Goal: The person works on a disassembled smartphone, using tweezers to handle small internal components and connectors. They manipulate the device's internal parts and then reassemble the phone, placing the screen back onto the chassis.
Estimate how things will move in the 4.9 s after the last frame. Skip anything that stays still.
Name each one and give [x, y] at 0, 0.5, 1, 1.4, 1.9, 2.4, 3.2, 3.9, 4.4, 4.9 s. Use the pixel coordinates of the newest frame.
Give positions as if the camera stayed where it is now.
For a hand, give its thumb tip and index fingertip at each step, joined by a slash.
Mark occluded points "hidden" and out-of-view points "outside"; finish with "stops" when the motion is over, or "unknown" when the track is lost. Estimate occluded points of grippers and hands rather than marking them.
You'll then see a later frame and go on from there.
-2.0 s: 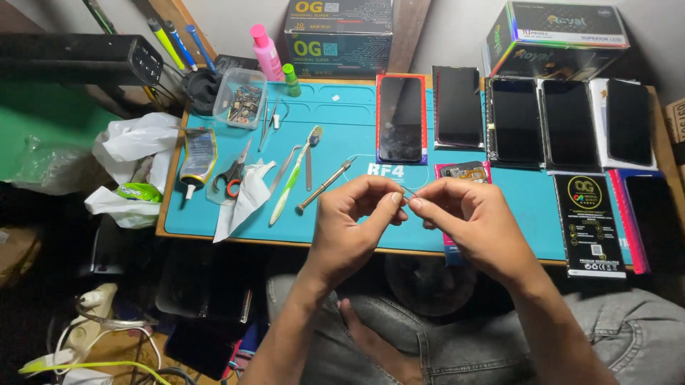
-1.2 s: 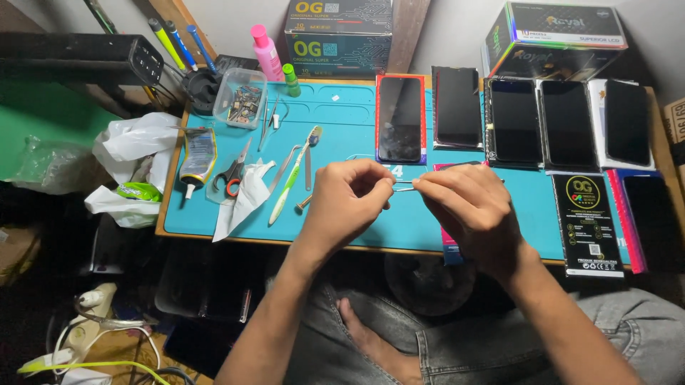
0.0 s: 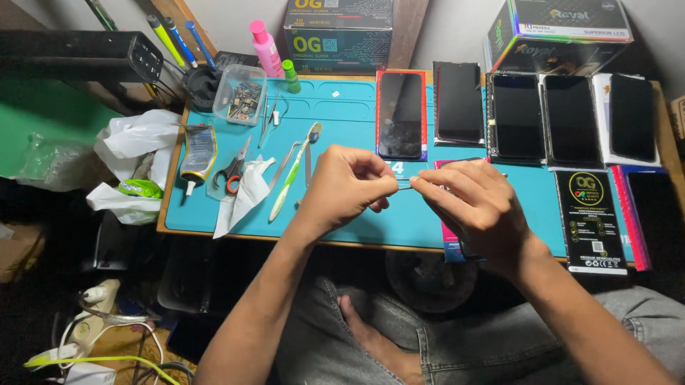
metal tweezers: [444, 181] [442, 181] [438, 200] [437, 206] [430, 207] [437, 206] [438, 183] [436, 188] [456, 193] [450, 191]
left hand: [391, 185]/[394, 184] [381, 182]/[385, 180] [393, 173]/[401, 170] [398, 180]/[404, 178] [391, 184]/[394, 185] [360, 172]/[352, 183] [387, 183]/[391, 187] [384, 190]/[387, 197] [360, 187]/[365, 175] [395, 191]/[398, 194]
right hand: [425, 185]/[415, 183] [428, 182]/[420, 184] [420, 184]/[418, 179] [418, 194]/[414, 188] [409, 198]/[407, 195] [419, 196]/[418, 192] [424, 182]/[412, 183] [418, 183]/[409, 194] [441, 181]/[436, 185] [434, 185]/[427, 193]

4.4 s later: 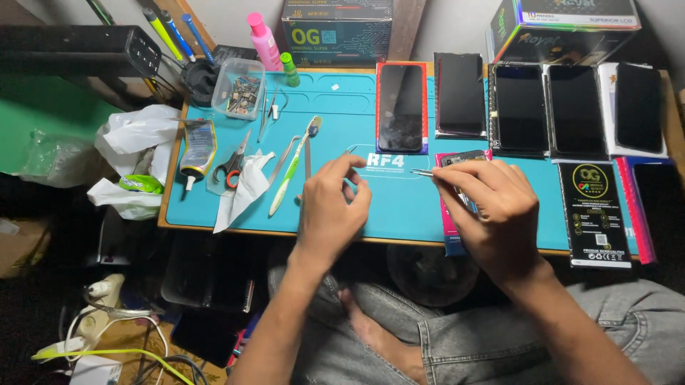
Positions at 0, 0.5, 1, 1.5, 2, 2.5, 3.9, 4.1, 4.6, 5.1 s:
metal tweezers: [455, 186] [448, 185] [434, 191] [446, 194] [452, 192] [458, 191] [444, 197] [445, 198] [492, 176] [511, 170]
left hand: [358, 181]/[363, 168] [393, 185]/[396, 188] [380, 189]/[371, 193] [379, 183]/[383, 179] [397, 194]/[392, 204] [371, 190]/[361, 196] [400, 194]/[398, 202] [400, 194]/[398, 200] [360, 175]/[359, 197] [441, 306]/[438, 292]
right hand: [440, 174]/[435, 178] [433, 179]/[425, 186] [423, 181]/[416, 192] [432, 182]/[428, 186] [425, 187]/[419, 198] [441, 181]/[439, 184] [430, 190]/[420, 198] [430, 192]/[420, 196] [478, 163]/[478, 149] [517, 152]/[519, 146]

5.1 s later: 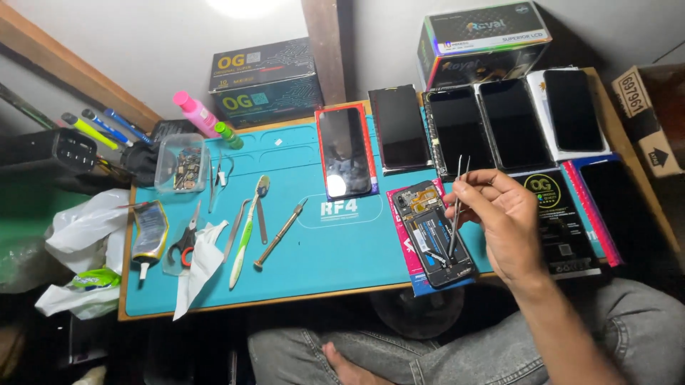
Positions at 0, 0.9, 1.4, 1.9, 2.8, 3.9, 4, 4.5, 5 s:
metal tweezers: [457, 203] [408, 247] [348, 255] [342, 267] [292, 254] [330, 231] [333, 234] [324, 246] [367, 275]
black Redmi smartphone with open back: [431, 232] [431, 232] [430, 233] [427, 225] [426, 203] [411, 210] [413, 211] [416, 211] [423, 219]
left hand: [421, 352]/[418, 335] [400, 257]/[416, 271] [348, 261]/[359, 256] [342, 277]/[352, 269] [287, 253]/[303, 242] [349, 232]/[343, 225] [359, 234]/[341, 227] [367, 235]/[348, 235] [402, 260]/[381, 261]
right hand: [458, 186]/[459, 178] [409, 246]/[412, 240] [412, 246]/[442, 213] [407, 247]/[447, 207] [430, 213]/[428, 188] [417, 214]/[443, 151] [419, 211]/[416, 176] [418, 226]/[419, 208] [435, 227]/[442, 211]

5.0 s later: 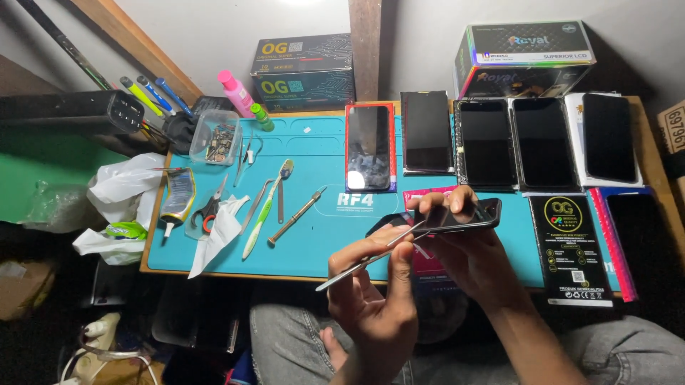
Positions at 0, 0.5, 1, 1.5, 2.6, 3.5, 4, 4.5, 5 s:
metal tweezers: [371, 257] [391, 271] [391, 272] [393, 273] [392, 277] [405, 293] [409, 299] stops
black Redmi smartphone with open back: [435, 219] [438, 219] [436, 221] [438, 223] [439, 224] [449, 231] [453, 232] stops
left hand: [406, 249]/[386, 246] [426, 262]/[408, 258] [422, 263]/[408, 259] [425, 262]/[409, 259] [427, 263]/[411, 261] [436, 277]/[421, 281] [440, 281]/[431, 285] stops
right hand: [445, 228]/[455, 214] [460, 223]/[463, 216] [459, 230]/[461, 218] [473, 223]/[463, 220] [472, 225]/[465, 221] [493, 215]/[479, 227] [508, 216]/[484, 229] stops

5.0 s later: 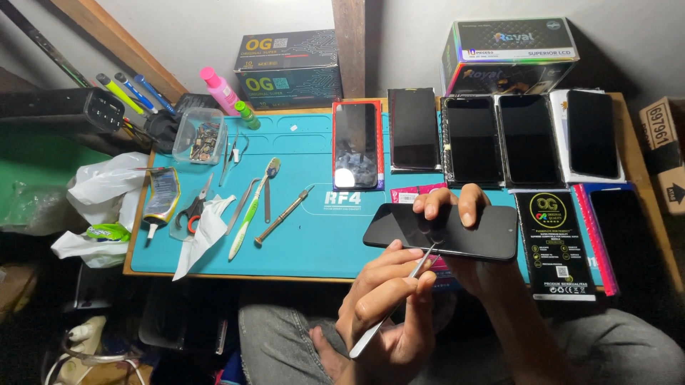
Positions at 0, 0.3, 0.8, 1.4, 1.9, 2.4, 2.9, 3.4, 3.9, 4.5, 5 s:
metal tweezers: [394, 298] [394, 299] [394, 301] [337, 321] [242, 161] [244, 173] stops
black Redmi smartphone with open back: [441, 231] [441, 231] [441, 232] [441, 231] [453, 188] [396, 231] [395, 251] [394, 249] [414, 221] [425, 212] [409, 232]
left hand: [427, 281]/[416, 284] [426, 281]/[416, 287] [426, 283]/[415, 288] [374, 299]/[363, 298] [246, 181]/[244, 190] [294, 188]/[301, 207] [376, 283]/[374, 255] [382, 275]/[348, 254] [401, 236]/[404, 215] [406, 231]/[410, 207] [400, 243]/[399, 226]
right hand: [495, 212]/[471, 228] [493, 214]/[471, 229] [495, 215]/[471, 229] [496, 212]/[471, 229] [464, 206]/[472, 188] [400, 230]/[400, 202] [398, 245]/[370, 201] [435, 238]/[413, 238] [433, 231]/[432, 219] [446, 219]/[438, 204] [465, 223]/[456, 204]

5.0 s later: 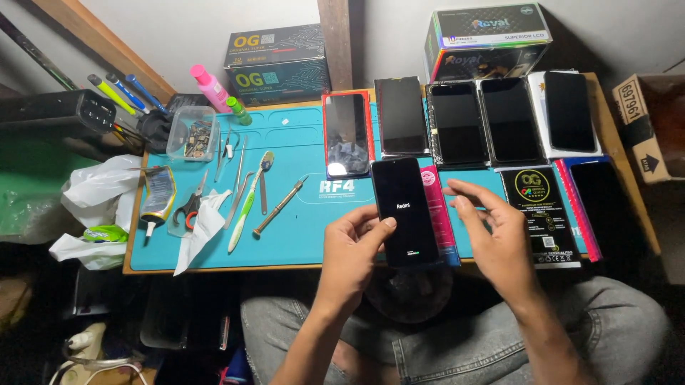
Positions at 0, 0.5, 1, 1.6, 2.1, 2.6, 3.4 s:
pink screen protector package: [423, 218] [423, 218] [410, 220] [410, 221] [410, 213] stops
left hand: [397, 221]/[395, 207] [408, 222]/[402, 203] [399, 223]/[389, 200] [394, 220]/[380, 197] [405, 268]/[386, 199] [356, 189]/[361, 191] [350, 189]/[350, 203]
right hand: [457, 198]/[448, 182] [439, 231]/[439, 205] [418, 270]/[426, 203] [416, 271]/[424, 205] [421, 264]/[426, 200] [475, 189]/[463, 200] [465, 247]/[451, 241]

